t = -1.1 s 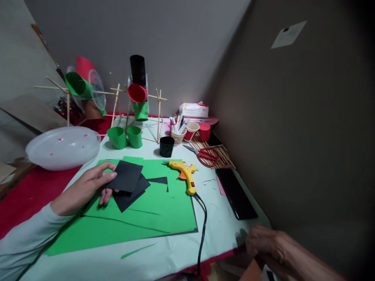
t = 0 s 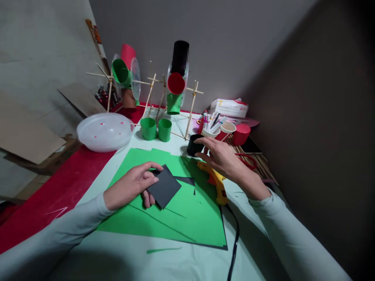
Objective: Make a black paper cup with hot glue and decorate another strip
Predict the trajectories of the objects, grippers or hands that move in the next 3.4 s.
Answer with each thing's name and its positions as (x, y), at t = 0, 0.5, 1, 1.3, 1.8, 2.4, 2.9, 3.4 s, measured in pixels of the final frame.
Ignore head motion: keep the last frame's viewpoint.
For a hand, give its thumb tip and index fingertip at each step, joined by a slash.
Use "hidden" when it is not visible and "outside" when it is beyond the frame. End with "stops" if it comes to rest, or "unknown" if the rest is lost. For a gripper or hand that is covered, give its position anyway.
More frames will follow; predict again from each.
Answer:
black paper square: (165, 187) (179, 204) (183, 212) stops
black paper tube: (195, 145) (195, 147) (195, 193) (189, 199) (182, 199) (181, 201) (178, 203) (176, 205)
left hand: (164, 177)/(163, 171) (177, 199)/(178, 185) (179, 197)/(180, 175) (184, 211)/(186, 170) (187, 225)/(189, 176) (189, 220)/(192, 180) (184, 217)/(188, 184) (181, 214)/(184, 176)
right hand: (198, 152)/(194, 145) (201, 148)/(198, 149) (215, 199)/(212, 198) (203, 211)/(195, 209) (201, 217)/(191, 222) (234, 194)/(231, 192) (223, 198)/(227, 188) (225, 200)/(228, 199)

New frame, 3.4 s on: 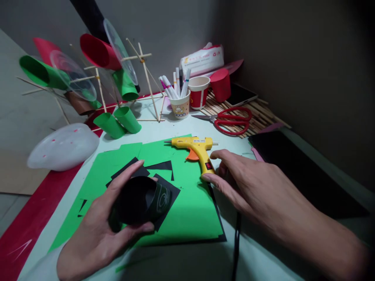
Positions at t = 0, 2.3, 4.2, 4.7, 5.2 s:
black paper tube: (145, 201) (156, 192) hidden (146, 195) (149, 196)
left hand: (150, 212)/(140, 163) (84, 227)/(105, 208) unknown
right hand: (208, 175)/(215, 171) (160, 212)/(143, 207) (214, 183)/(220, 176) (213, 184)/(221, 178) (204, 173)/(218, 174)

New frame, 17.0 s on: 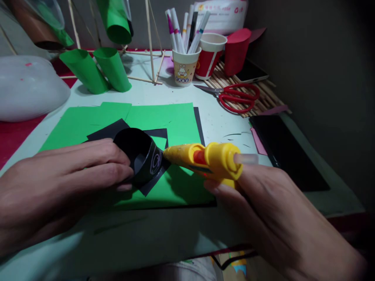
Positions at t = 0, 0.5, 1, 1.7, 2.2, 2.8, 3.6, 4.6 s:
black paper square: (150, 173) (150, 173) (150, 173) (150, 173) (150, 173) (155, 172) (156, 172) (162, 163)
black paper tube: hidden (141, 157) (142, 157) (140, 158) (142, 157) (145, 161) (146, 159) (148, 153)
yellow hot glue gun: (203, 160) (257, 122) (264, 121) (276, 120) (279, 119) (281, 122) (273, 121) (274, 124)
right hand: (210, 181)/(222, 200) (259, 127)/(245, 165) unknown

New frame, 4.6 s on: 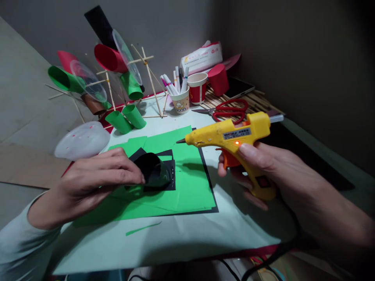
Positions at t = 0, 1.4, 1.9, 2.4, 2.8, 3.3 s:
black paper square: (162, 176) (149, 182) (160, 182) (168, 177) (172, 177) (172, 176)
black paper tube: (151, 170) (146, 169) (152, 166) (155, 165) (159, 166) (160, 166)
yellow hot glue gun: (233, 137) (226, 146) (219, 151) (205, 156) (200, 156) (199, 155)
left hand: (121, 182)/(143, 187) (139, 175)/(137, 151) (165, 173)/(165, 143) (155, 172)/(163, 167) (155, 175)/(171, 175) (154, 174)/(173, 175)
right hand: (242, 146)/(224, 172) (228, 159)/(221, 166) (217, 159)/(229, 181) (207, 160)/(211, 179) (204, 161)/(216, 186) (204, 162)/(217, 187)

